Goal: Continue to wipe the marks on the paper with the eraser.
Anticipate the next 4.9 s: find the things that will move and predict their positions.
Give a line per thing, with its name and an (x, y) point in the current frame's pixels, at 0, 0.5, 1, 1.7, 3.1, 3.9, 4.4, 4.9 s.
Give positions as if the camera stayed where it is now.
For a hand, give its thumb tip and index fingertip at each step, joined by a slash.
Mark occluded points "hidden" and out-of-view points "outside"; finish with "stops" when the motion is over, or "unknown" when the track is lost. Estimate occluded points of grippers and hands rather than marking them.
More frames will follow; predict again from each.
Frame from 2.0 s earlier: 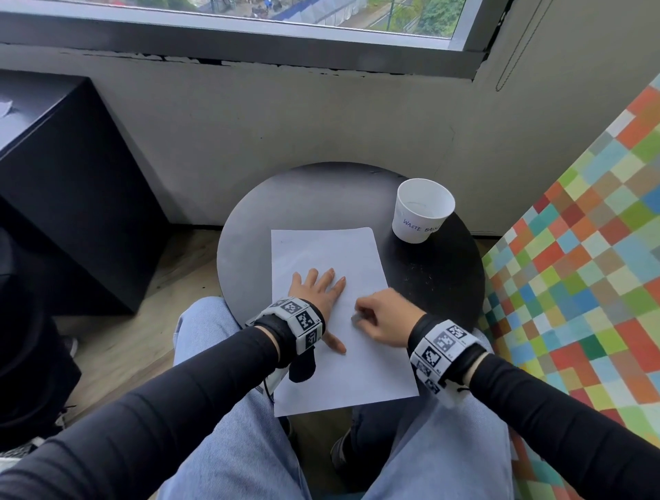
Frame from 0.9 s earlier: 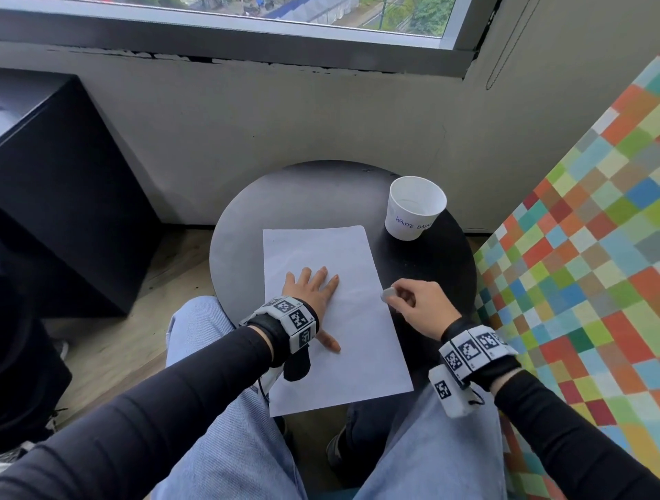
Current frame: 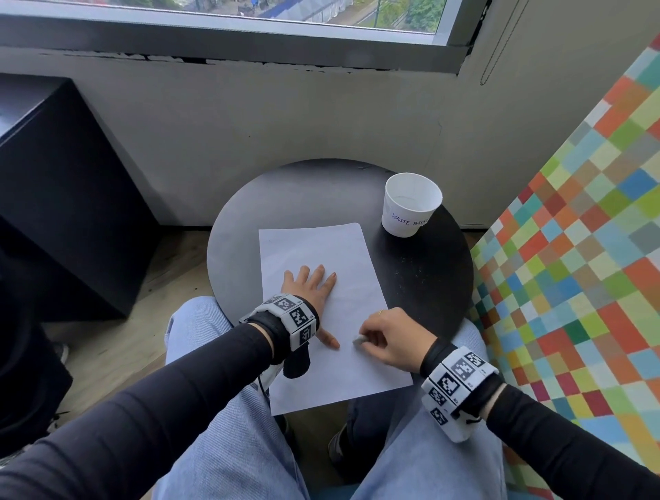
white sheet of paper: (325, 306) (328, 306) (328, 299) (335, 292) stops
small white eraser: (360, 339) (361, 334) (381, 317) (347, 338) (357, 329) (362, 321) (355, 325) (387, 301)
left hand: (335, 347)/(331, 271) (336, 347)/(332, 271) (302, 324)/(307, 263) (327, 344)/(320, 268) (332, 346)/(328, 272) stops
right hand: (360, 338)/(367, 342) (359, 335)/(366, 339) (378, 316)/(389, 323) (346, 339)/(358, 346) (352, 333)/(362, 341) (357, 324)/(375, 334) (354, 323)/(370, 333) (384, 302)/(401, 313)

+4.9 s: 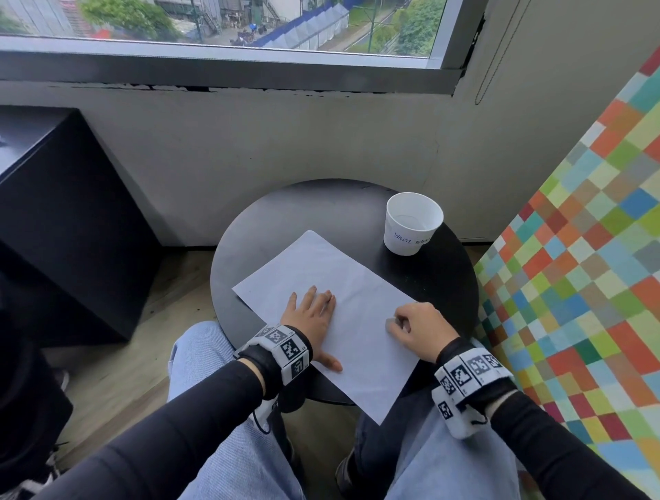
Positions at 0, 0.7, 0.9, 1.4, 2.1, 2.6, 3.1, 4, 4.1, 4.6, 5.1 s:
small white eraser: (392, 323) (380, 339) (384, 335) (374, 350) (376, 330) (359, 378) (410, 337) (370, 379) (379, 362) (378, 377) (417, 341)
left hand: (341, 368)/(330, 292) (341, 368)/(330, 291) (342, 368)/(331, 291) (342, 368)/(331, 291) (342, 368)/(330, 291) (342, 367)/(330, 291) (341, 350)/(331, 290) (337, 351)/(331, 290) (337, 352)/(331, 291) (342, 350)/(330, 292) (329, 361)/(322, 308)
right hand: (389, 323)/(406, 335) (378, 340)/(395, 348) (379, 338)/(394, 346) (377, 343)/(391, 350) (375, 330)/(388, 338) (362, 371)/(380, 375) (411, 336)/(430, 349) (370, 374)/(385, 381) (376, 359)/(392, 369) (379, 372)/(397, 381) (418, 337)/(427, 354)

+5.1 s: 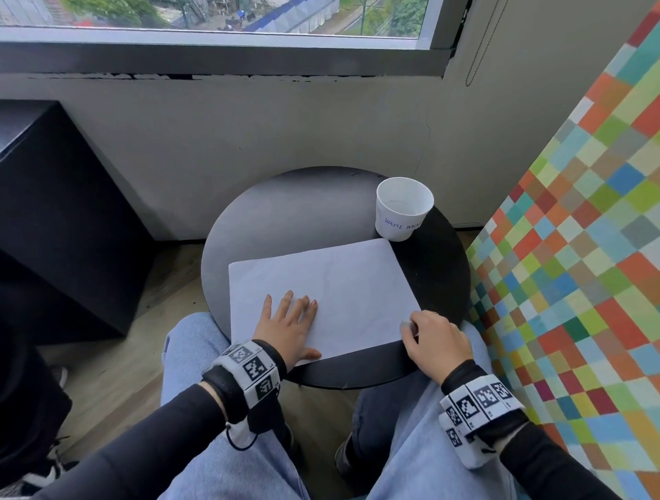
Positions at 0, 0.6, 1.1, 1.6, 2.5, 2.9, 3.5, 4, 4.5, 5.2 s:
white sheet of paper: (322, 300) (323, 306) (326, 311) (325, 312) (325, 313) (325, 313) (325, 313) (325, 313) (325, 313) (331, 317)
small white eraser: (408, 326) (395, 323) (394, 320) (366, 339) (389, 317) (388, 314) (386, 316) (369, 346) (392, 324) (391, 321)
left hand: (321, 348)/(313, 296) (335, 342)/(340, 292) (343, 353)/(349, 304) (345, 356)/(350, 305) (345, 359)/(351, 307) (346, 359)/(351, 307) (348, 359)/(351, 308) (348, 358)/(351, 307) (348, 359)/(351, 308) (331, 334)/(341, 295)
right hand: (409, 321)/(418, 338) (395, 319)/(406, 335) (388, 321)/(400, 334) (362, 339)/(377, 349) (389, 313)/(401, 325) (378, 320)/(392, 331) (381, 316)/(395, 329) (367, 346)/(384, 354) (389, 318)/(404, 329) (387, 322)/(403, 332)

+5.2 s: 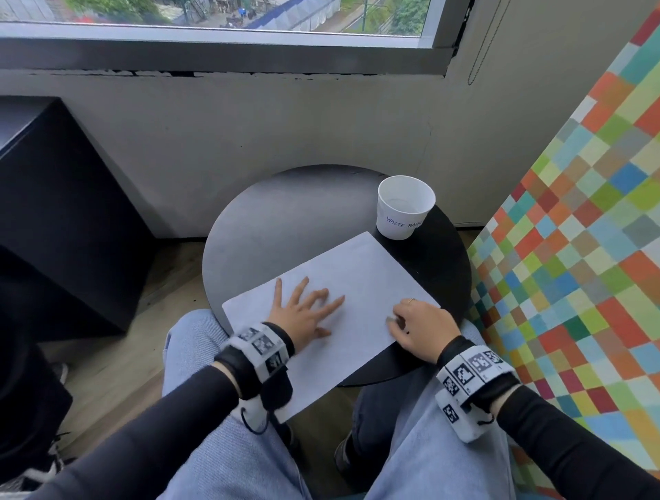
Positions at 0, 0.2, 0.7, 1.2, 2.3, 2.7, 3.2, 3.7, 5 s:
white sheet of paper: (332, 315) (332, 314) (327, 310) (328, 303) stops
small white eraser: (392, 320) (393, 317) (358, 353) (384, 322) (332, 330) (324, 343) (321, 337) (330, 327) (343, 280)
left hand: (332, 331)/(342, 293) (300, 339)/(317, 294) (307, 353)/(309, 294) (312, 356)/(299, 287) (318, 374)/(319, 292) (319, 375)/(319, 293) (319, 376)/(318, 292) (316, 377)/(318, 293) (318, 356)/(324, 277)
right hand: (388, 321)/(404, 330) (393, 315)/(408, 327) (358, 344)/(377, 353) (382, 320)/(401, 332) (330, 336)/(335, 341) (329, 339)/(339, 343) (326, 340)/(337, 343) (337, 326)/(344, 329) (343, 275)/(341, 275)

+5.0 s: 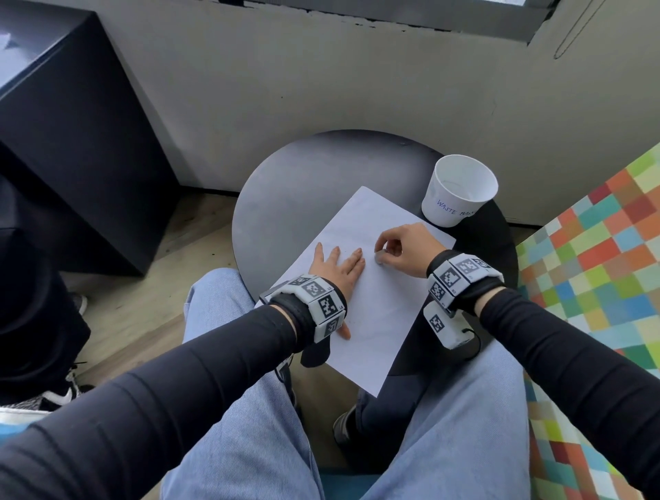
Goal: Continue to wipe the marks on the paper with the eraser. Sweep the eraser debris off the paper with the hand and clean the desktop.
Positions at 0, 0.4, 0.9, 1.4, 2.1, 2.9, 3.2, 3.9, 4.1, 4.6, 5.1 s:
small white eraser: (379, 260) (398, 252) (386, 313) (346, 326) (382, 317) (380, 330) (423, 316) (467, 317) stops
left hand: (343, 335)/(359, 253) (350, 334)/(359, 252) (317, 344)/(343, 265) (323, 346)/(350, 270) (337, 343)/(352, 267) (347, 344)/(356, 264) (348, 341)/(357, 264) (309, 258)/(302, 231) (314, 260)/(298, 233) (304, 262)/(289, 248) (301, 293)/(292, 278)
right hand: (380, 255)/(378, 255) (397, 253)/(399, 253) (383, 308)/(384, 309) (348, 324)/(346, 323) (380, 316)/(381, 316) (381, 326)/(381, 324) (419, 318)/(420, 316) (473, 315)/(467, 310) (450, 312)/(442, 296) (388, 341)/(390, 301) (344, 371)/(335, 319)

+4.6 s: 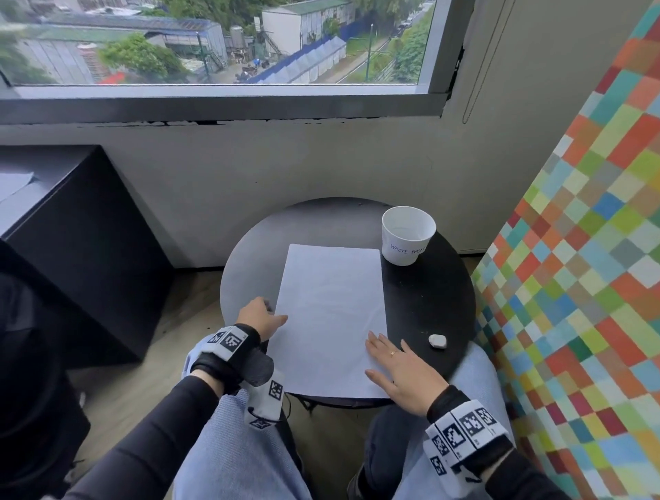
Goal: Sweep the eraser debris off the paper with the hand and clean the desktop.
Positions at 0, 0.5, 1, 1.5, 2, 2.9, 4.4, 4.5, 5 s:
white sheet of paper: (332, 314) (333, 311) (323, 304) (337, 306) stops
left hand: (285, 317)/(271, 307) (286, 344)/(275, 333) (286, 345)/(273, 333) (285, 343)/(273, 329) (283, 344)/(271, 329) (282, 343)/(271, 328) (279, 349)/(269, 331) (281, 350)/(269, 331) (316, 350)/(295, 303)
right hand: (362, 372)/(364, 339) (326, 405)/(316, 362) (324, 390)/(323, 346) (342, 363)/(358, 323) (380, 378)/(380, 331) (353, 336)/(369, 303) (328, 335)/(333, 300) (329, 339)/(330, 306) (341, 342)/(347, 308)

